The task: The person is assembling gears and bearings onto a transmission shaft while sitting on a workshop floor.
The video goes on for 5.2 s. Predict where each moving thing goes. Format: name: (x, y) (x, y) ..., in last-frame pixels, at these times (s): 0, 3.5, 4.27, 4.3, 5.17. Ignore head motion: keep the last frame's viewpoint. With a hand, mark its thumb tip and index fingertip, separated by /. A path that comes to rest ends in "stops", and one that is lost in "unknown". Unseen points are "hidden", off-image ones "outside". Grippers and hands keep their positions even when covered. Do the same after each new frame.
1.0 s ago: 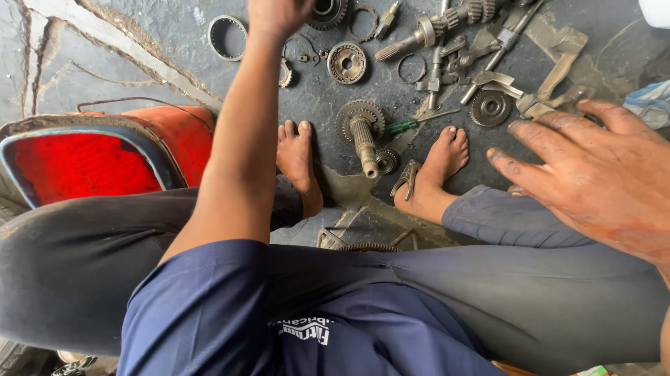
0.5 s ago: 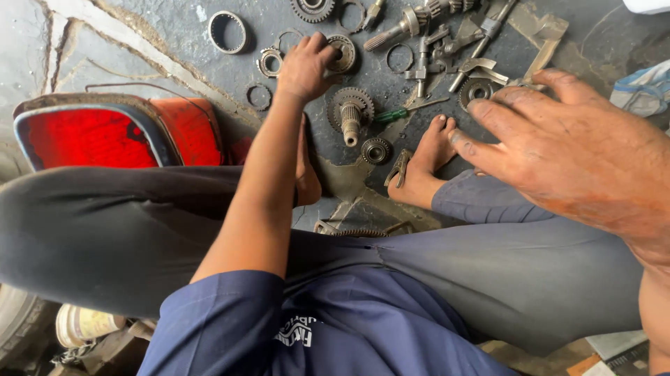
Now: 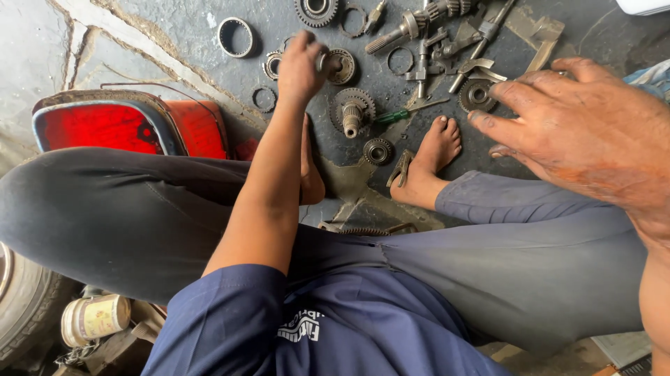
splined shaft with large gear: (352, 115) (352, 115) (337, 74) (338, 74) (306, 45)
shift rod with selector fork: (479, 49) (479, 49) (457, 31) (458, 31) (472, 18)
left hand: (334, 66)/(327, 52) (344, 47)/(341, 41) (356, 96)/(337, 45) (356, 96)/(337, 46) (316, 12)/(358, 16)
right hand: (506, 153)/(479, 113) (507, 74)/(499, 50) (455, 41)/(461, 22) (454, 40)/(460, 22) unknown

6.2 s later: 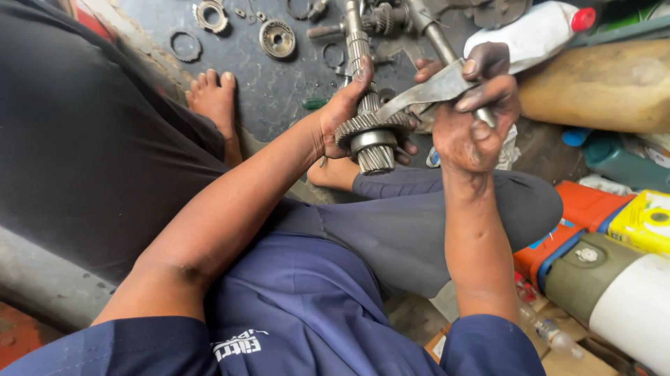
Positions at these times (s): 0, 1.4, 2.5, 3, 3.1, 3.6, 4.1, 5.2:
splined shaft with large gear: (363, 84) (352, 71) (344, 53) (285, 42) (280, 46) (284, 39) (290, 38) (303, 55)
shift rod with selector fork: (445, 54) (371, 45) (415, 39) (411, 54) (380, 66) (331, 105) hidden (295, 87)
cluster gear countershaft: (379, 21) (379, 21) (379, 21) (379, 21) (379, 21) (379, 21) (379, 21) (384, 6)
left hand: (363, 56)/(417, 107) (364, 55)/(395, 102) (373, 55)/(387, 73) (307, 39)/(311, 49) (303, 42)/(307, 51) (306, 46)/(306, 53) (312, 49)/(310, 59) (317, 77)/(303, 88)
right hand: (478, 126)/(465, 103) (423, 126)/(408, 130) (463, 84)/(455, 65) (415, 83)/(395, 78) (385, 108)/(367, 103) (332, 146)/(331, 143) (323, 149)/(305, 137) (399, 36)/outside

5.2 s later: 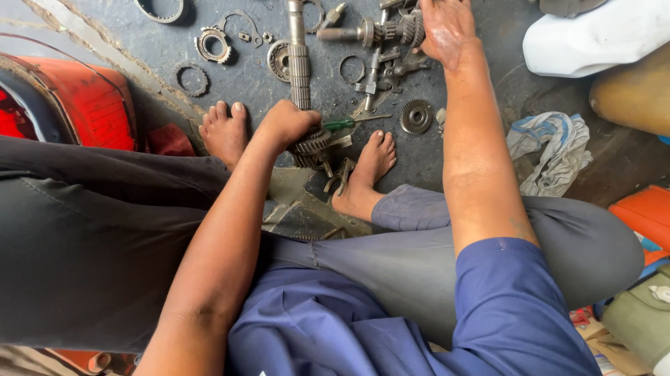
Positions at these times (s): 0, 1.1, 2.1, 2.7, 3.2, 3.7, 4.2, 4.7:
splined shaft with large gear: (301, 89) (337, 96) (374, 182) (351, 217) (359, 190) (349, 159) (339, 139) (303, 124)
cluster gear countershaft: (389, 31) (423, 123) (366, 291) (343, 362) (348, 336) (358, 220) (373, 172) (348, 193)
left hand: (315, 116)/(303, 125) (342, 135)/(328, 131) (379, 239)/(416, 219) (343, 288)/(436, 240) (371, 229)/(410, 206) (377, 182)/(382, 169) (361, 144)/(368, 150) (312, 90)/(340, 107)
right hand: (416, 49)/outside (486, 92)/(451, 78) (431, 195)/(407, 184) (441, 227)/(423, 209) (422, 220)/(409, 217) (446, 134)/(460, 101) (394, 121)/(400, 90) (375, 143)/(377, 109)

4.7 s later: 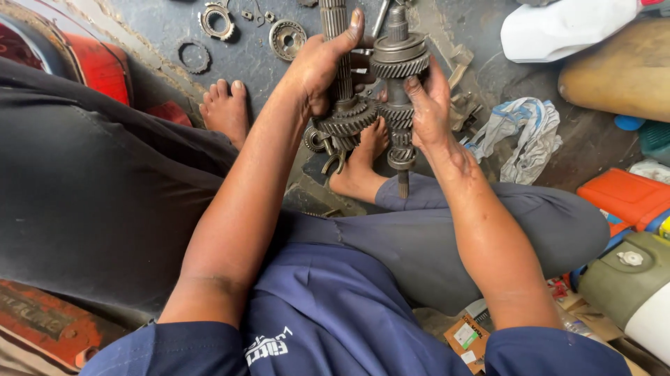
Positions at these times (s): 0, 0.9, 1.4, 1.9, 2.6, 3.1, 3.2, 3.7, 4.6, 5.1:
splined shaft with large gear: (339, 57) (332, 77) (327, 82) (288, 55) (258, 67) (264, 66) (264, 68) (264, 72) (274, 77) (266, 67)
cluster gear countershaft: (400, 104) (375, 104) (365, 110) (330, 77) (290, 89) (291, 88) (292, 91) (292, 94) (298, 99) (293, 91)
left hand: (357, 13)/(373, 45) (342, 30)/(361, 49) (331, 22)/(354, 64) outside/(305, 37) (264, 31)/(269, 60) (254, 25)/(267, 58) (255, 29)/(274, 61) (254, 35)/(274, 60) (270, 37)/(285, 50) (263, 42)/(261, 38)
right hand: (410, 76)/(408, 47) (371, 80)/(382, 35) (366, 78)/(368, 54) (336, 40)/(335, 25) (293, 61)/(303, 42) (293, 62)/(302, 46) (294, 65)/(301, 49) (281, 71)/(293, 55) (289, 78)/(290, 73) (281, 68)/(295, 53)

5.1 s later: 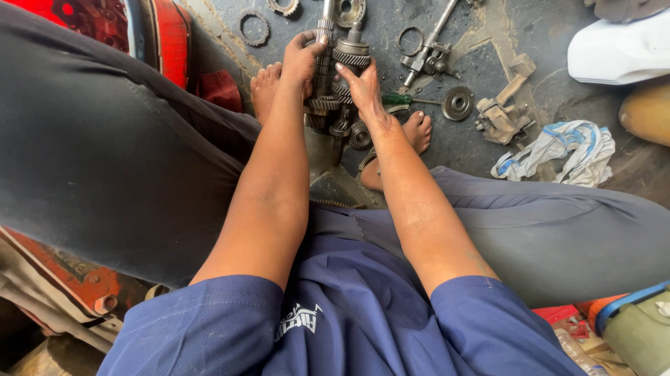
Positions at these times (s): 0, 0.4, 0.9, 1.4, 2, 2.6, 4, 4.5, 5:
splined shaft with large gear: (322, 63) (314, 46) (316, 45) (321, 48) (323, 49) (321, 56) stops
cluster gear countershaft: (345, 90) (340, 74) (343, 73) stops
left hand: (325, 38)/(323, 33) (319, 28)/(311, 23) (321, 31)/(307, 24) (329, 38)/(316, 27) (319, 19)/(315, 27) (320, 33)/(320, 31) (318, 19)/(321, 29) (317, 18)/(319, 32) (307, 18)/(323, 37)
right hand: (338, 65)/(353, 53) (335, 65)/(362, 28) (344, 74)/(365, 28) (352, 88)/(380, 35) (376, 81)/(388, 51) (373, 74)/(384, 53) (374, 79)/(382, 57) (371, 123)/(373, 109) (375, 124)/(365, 109)

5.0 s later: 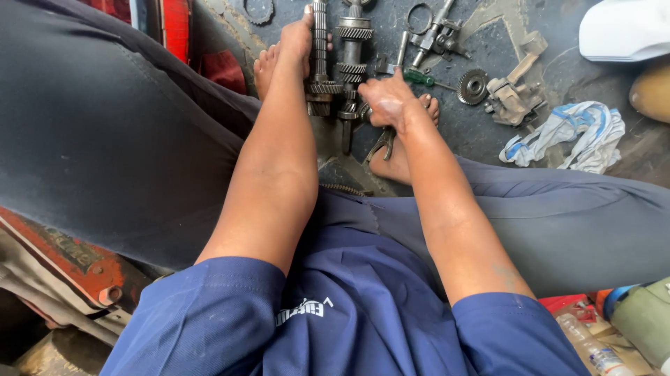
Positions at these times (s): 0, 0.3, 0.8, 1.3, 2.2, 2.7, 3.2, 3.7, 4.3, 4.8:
splined shaft with large gear: (320, 50) (319, 48) (336, 38) (333, 38) (325, 46) (325, 48) (325, 44) (325, 40) (325, 25) (317, 31)
small helical gear: (368, 113) (379, 63) outside outside (337, 1) (338, 11) (340, 3) (343, 1) (334, 9) (324, 20)
left hand: (309, 8)/(325, 27) (307, 6)/(327, 25) (329, 20)/(340, 36) (330, 20)/(339, 37) outside/(332, 34) outside/(336, 4) unknown
right hand: (379, 115)/(368, 100) (379, 74)/(382, 45) outside outside (342, 20)/outside (340, 24)/outside (335, 28)/outside (334, 26)/outside outside (337, 5)/outside

